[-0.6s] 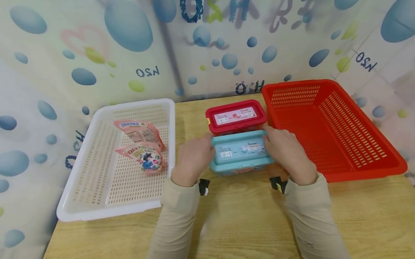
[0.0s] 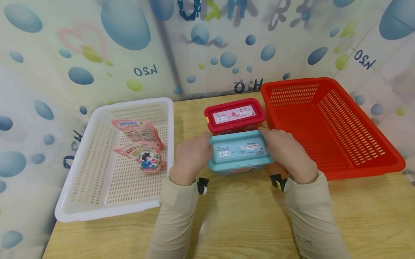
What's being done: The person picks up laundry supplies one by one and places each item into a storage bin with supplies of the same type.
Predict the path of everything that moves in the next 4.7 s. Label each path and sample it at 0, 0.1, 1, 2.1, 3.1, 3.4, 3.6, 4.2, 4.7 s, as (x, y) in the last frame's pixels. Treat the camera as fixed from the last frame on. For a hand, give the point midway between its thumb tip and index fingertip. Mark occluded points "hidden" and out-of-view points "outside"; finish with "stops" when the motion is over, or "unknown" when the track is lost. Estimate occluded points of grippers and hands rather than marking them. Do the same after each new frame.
light blue laundry pod box: (240, 152) (240, 152) (239, 152) (237, 152) (236, 146) (235, 145) (235, 144) (235, 141) (238, 137)
left hand: (205, 145) (205, 145) (206, 145) (207, 144) (200, 133) (199, 132) (199, 131) (197, 127) (201, 124)
right hand: (258, 138) (257, 138) (257, 136) (256, 135) (257, 130) (256, 129) (256, 127) (257, 125) (263, 121)

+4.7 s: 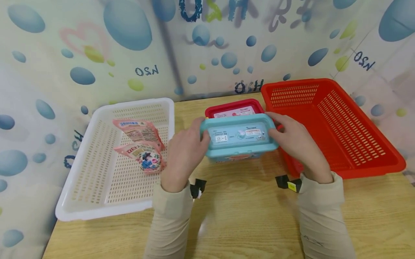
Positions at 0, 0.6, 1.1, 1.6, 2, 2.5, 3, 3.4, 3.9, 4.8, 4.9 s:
light blue laundry pod box: (239, 137) (243, 132) (246, 129) (249, 127) (251, 123) (256, 119) (275, 116) (283, 113) (294, 110) (306, 107) (308, 107)
left hand: (201, 124) (206, 120) (209, 119) (212, 118) (214, 116) (222, 113) (240, 121) (250, 117) (263, 118) (276, 121) (277, 121)
right hand: (263, 121) (270, 117) (275, 115) (280, 113) (282, 113) (288, 110) (309, 105) (318, 103) (330, 102) (345, 101) (347, 100)

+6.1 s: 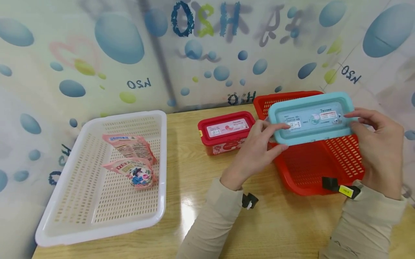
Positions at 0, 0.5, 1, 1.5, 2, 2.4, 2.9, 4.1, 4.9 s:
light blue laundry pod box: (311, 118) (315, 116) (317, 115) (315, 117) (312, 117) (311, 118) (308, 121) (306, 131) (306, 131)
right hand: (348, 118) (352, 115) (352, 115) (348, 114) (348, 108) (346, 106) (335, 109) (327, 122) (326, 121)

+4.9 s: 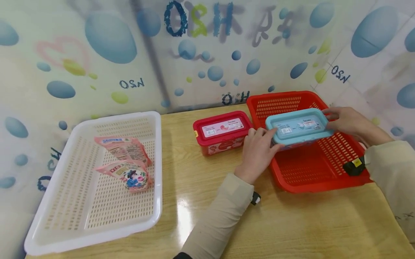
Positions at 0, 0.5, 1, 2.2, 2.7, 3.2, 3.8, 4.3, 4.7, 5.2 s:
left hand: (278, 138) (279, 139) (276, 140) (273, 135) (274, 140) (276, 144) (257, 137) (246, 132) (240, 129) (231, 128)

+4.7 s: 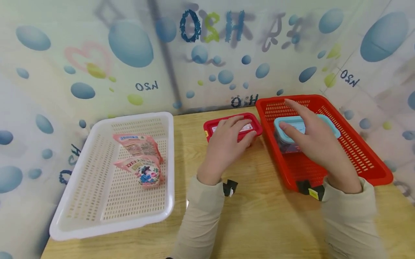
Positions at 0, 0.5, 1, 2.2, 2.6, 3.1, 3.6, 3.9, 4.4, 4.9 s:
left hand: (250, 129) (242, 127) (236, 126) (222, 126) (215, 126) (213, 130) (209, 130) (206, 129) (205, 132) (205, 134)
right hand: (278, 112) (267, 112) (258, 118) (240, 127) (240, 132) (241, 135) (241, 136) (240, 137) (240, 136) (242, 132)

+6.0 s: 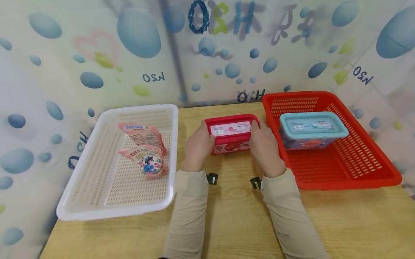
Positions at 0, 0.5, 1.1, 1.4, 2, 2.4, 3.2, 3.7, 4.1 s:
right hand: (249, 129) (251, 131) (253, 135) (254, 134) (253, 138) (253, 136) (252, 138) (252, 134) (254, 129)

